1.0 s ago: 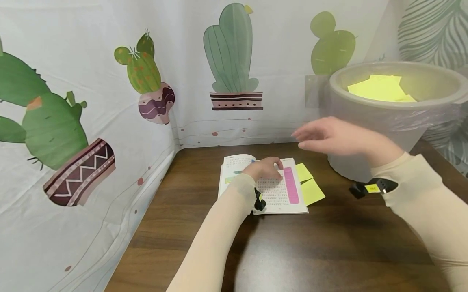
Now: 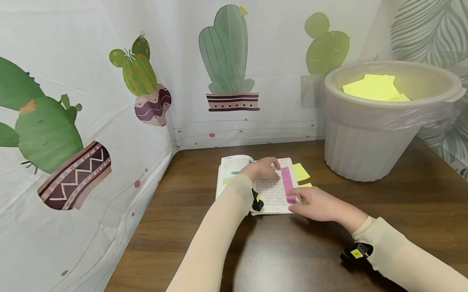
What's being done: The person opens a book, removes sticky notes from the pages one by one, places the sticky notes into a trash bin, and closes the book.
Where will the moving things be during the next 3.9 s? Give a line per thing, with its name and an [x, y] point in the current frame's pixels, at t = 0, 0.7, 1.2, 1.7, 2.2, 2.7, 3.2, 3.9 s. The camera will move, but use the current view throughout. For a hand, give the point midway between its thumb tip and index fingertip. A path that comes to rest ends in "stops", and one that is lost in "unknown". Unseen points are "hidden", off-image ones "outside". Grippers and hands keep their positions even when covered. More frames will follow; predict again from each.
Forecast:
right hand: [283, 200] [280, 207] [279, 197] [285, 187] [284, 192] [283, 189] [281, 191] [279, 192]

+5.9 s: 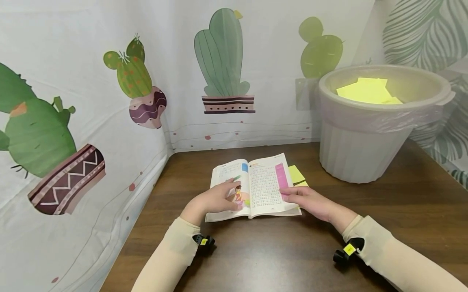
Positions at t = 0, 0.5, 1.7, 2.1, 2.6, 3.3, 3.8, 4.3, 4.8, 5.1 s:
left hand: [236, 194] [236, 195] [238, 195] [237, 195] [237, 195] [236, 192] [235, 191] [233, 191] [226, 190] [223, 192]
right hand: [276, 193] [276, 193] [278, 180] [275, 168] [266, 158] [249, 152] [247, 152] [251, 155] [241, 161] [236, 170]

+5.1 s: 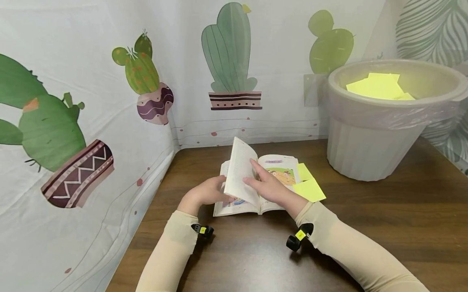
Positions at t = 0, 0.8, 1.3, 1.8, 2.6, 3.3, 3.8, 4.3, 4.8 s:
left hand: [229, 189] [219, 178] [218, 181] [222, 188] [222, 189] [236, 188] [245, 185] stops
right hand: [242, 167] [236, 190] [236, 194] [236, 195] [238, 198] [244, 190] [251, 185] [260, 183] [271, 186]

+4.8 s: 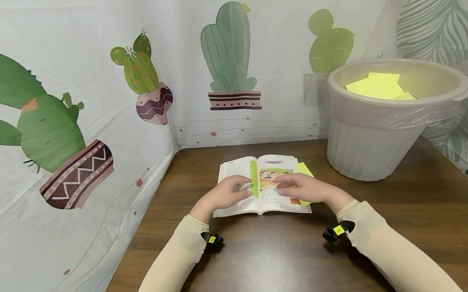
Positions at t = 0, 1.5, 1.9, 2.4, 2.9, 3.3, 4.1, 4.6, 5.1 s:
left hand: [246, 187] [246, 188] [246, 189] [247, 189] [247, 190] [245, 189] [252, 193] [259, 188] [269, 176]
right hand: [270, 187] [281, 193] [282, 197] [281, 200] [282, 203] [280, 204] [283, 207] [284, 204] [294, 184]

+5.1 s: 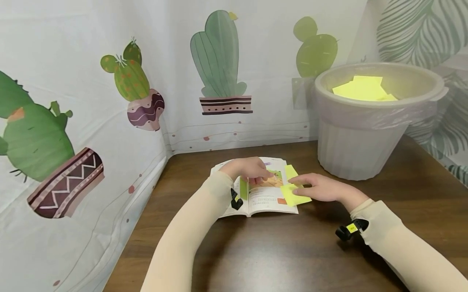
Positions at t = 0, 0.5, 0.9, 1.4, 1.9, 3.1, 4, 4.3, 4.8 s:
left hand: [261, 178] [271, 176] [273, 179] stops
right hand: [285, 185] [293, 179] [293, 179] [295, 181] [296, 183] [290, 188] [286, 194] [286, 193] [288, 190]

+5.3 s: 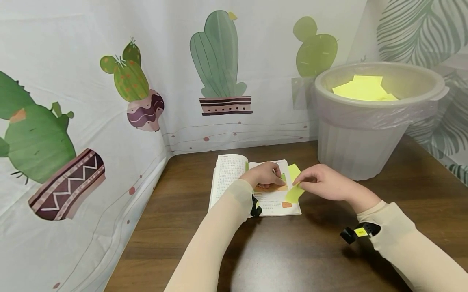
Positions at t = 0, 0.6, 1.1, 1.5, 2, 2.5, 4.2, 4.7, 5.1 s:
yellow sticky note: [295, 193] [295, 188] [294, 183] [295, 180] [303, 171] [318, 149] hidden hidden hidden
right hand: [292, 185] [293, 181] [293, 176] [295, 174] [303, 164] [317, 142] unknown

